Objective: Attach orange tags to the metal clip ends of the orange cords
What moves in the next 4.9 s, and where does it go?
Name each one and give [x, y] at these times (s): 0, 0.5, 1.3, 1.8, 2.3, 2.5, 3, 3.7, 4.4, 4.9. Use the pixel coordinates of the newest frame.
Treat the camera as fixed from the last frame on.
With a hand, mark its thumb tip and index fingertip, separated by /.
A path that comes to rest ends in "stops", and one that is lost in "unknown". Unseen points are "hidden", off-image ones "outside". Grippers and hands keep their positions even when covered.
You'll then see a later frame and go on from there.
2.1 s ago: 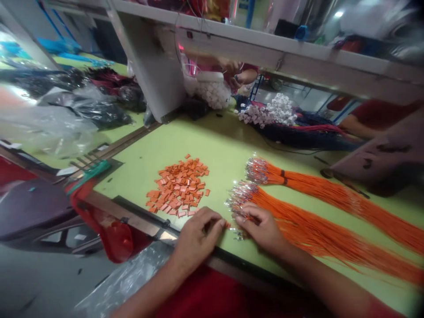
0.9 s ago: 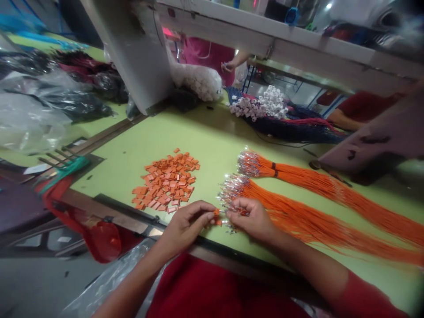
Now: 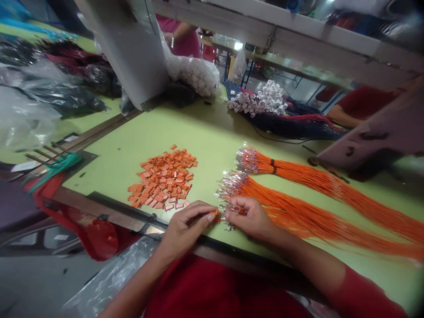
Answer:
bunch of orange cords with metal clips: [282, 216] [282, 216] [282, 214] [282, 214] [283, 215] [282, 215] [282, 215] [282, 216] [277, 212] [275, 210]
small orange tag: hidden hidden [191, 203] [219, 212] [219, 213] [220, 214] [220, 215] [219, 216] [219, 219] [216, 232]
left hand: [213, 216]/[218, 212] [218, 218]/[220, 216] [190, 204]/[195, 204] [218, 216]/[222, 209] [217, 215]/[223, 212] [216, 216]/[221, 213] [217, 217]/[223, 216] [216, 219]/[223, 214] [220, 219]/[225, 219] [170, 211]/[148, 181]
right hand: [223, 217]/[230, 219] [222, 219]/[229, 221] [226, 210]/[230, 214] [227, 208]/[233, 209] [229, 213]/[232, 213] [230, 215]/[231, 215] [231, 221]/[229, 220] [230, 219]/[229, 217] [223, 221]/[226, 222] [221, 215]/[224, 223]

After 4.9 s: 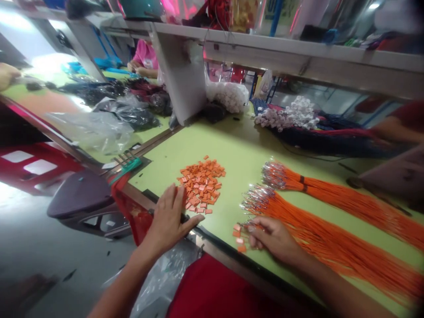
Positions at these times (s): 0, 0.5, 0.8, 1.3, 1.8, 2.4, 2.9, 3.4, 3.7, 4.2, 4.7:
bunch of orange cords with metal clips: [307, 232] [309, 233] [312, 235] [315, 236] [316, 238] [316, 237] [315, 238] [315, 238] [315, 237] [309, 235] [311, 236]
small orange tag: hidden hidden hidden hidden [244, 225] [241, 225] [244, 227] [244, 229] [243, 229] [244, 235] [241, 239]
left hand: [200, 215]/[185, 186] [217, 202]/[218, 194] [223, 204]/[223, 208] [235, 217]/[236, 219] [247, 223]/[243, 225] [244, 215]/[244, 217] [247, 220]/[241, 227] [247, 222]/[239, 228] [246, 223]/[240, 231] [247, 227]/[240, 236] [210, 203]/[210, 204]
right hand: [248, 227]/[250, 236] [248, 222]/[255, 225] [249, 222]/[255, 226] [250, 223]/[256, 223] [250, 227]/[257, 226] [253, 229]/[259, 232] [253, 232]/[257, 237] [255, 238]/[257, 241] [254, 239]/[255, 241] [248, 238]/[250, 244] [249, 225]/[246, 227]

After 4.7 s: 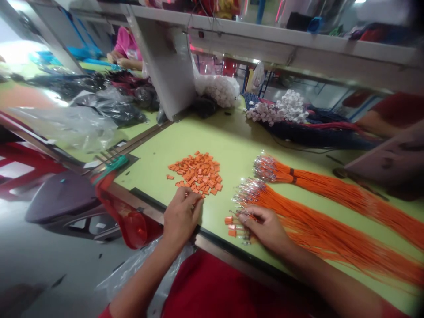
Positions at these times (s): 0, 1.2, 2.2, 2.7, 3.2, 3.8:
small orange tag: [199, 197] [232, 223] [232, 233] [232, 233] hidden hidden
left hand: [201, 199]/[202, 199] [231, 224]/[235, 223] [198, 197]/[200, 193] [215, 200]/[219, 200] [228, 213]/[231, 209] [237, 219]/[234, 219]
right hand: [239, 217]/[237, 220] [244, 225]/[250, 233] [239, 217]/[240, 221] [240, 215]/[244, 219] stops

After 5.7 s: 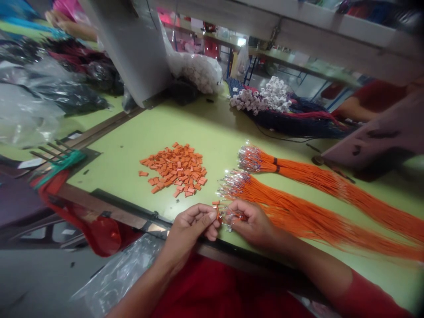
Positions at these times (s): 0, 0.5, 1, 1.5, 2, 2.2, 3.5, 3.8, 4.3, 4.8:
small orange tag: hidden hidden hidden [203, 205] [215, 210] [217, 215] [216, 214] [218, 217] [221, 221] [219, 221]
left hand: [218, 213]/[216, 216] [222, 216]/[219, 219] [189, 203]/[189, 199] [200, 208]/[206, 202] [216, 218]/[215, 213] [219, 220]/[219, 212] [213, 216]/[213, 211] [215, 219]/[213, 214] [219, 222]/[218, 221] [220, 223]/[216, 222]
right hand: [231, 220]/[228, 221] [226, 218]/[227, 223] [224, 211]/[223, 215] [225, 211]/[229, 215] [224, 212]/[229, 215] [223, 214]/[230, 214] [225, 215]/[229, 217] [226, 215]/[229, 218] [226, 218]/[226, 221] [226, 219]/[226, 226]

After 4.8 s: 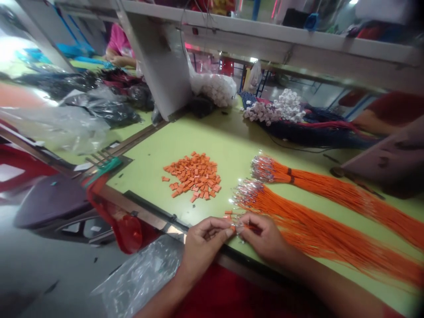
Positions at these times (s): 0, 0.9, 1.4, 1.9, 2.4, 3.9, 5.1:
small orange tag: hidden [202, 205] [231, 226] [232, 226] [231, 230] [228, 233] hidden
left hand: [234, 231]/[229, 230] [204, 209]/[205, 208] [228, 227]/[231, 227] [228, 228]/[233, 229] [227, 232]/[235, 230] [208, 206]/[214, 200] [229, 224]/[225, 222]
right hand: [239, 227]/[240, 235] [240, 221]/[241, 228] [240, 227]/[240, 234] [245, 234]/[245, 241] [241, 232]/[242, 240] [238, 222]/[242, 225] [240, 225]/[239, 230]

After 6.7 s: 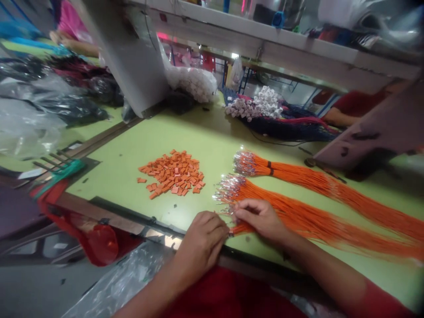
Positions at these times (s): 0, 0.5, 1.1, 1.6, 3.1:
bunch of orange cords with metal clips: [280, 219] [279, 216] [278, 212] stops
left hand: [226, 234]/[234, 236] [215, 221]/[218, 222] [200, 198]/[204, 195] [206, 201]/[209, 202] [196, 199]/[196, 199]
right hand: [233, 214]/[235, 220] [226, 215]/[232, 225] [223, 217]/[230, 218] [226, 213]/[231, 215] [227, 211]/[225, 213]

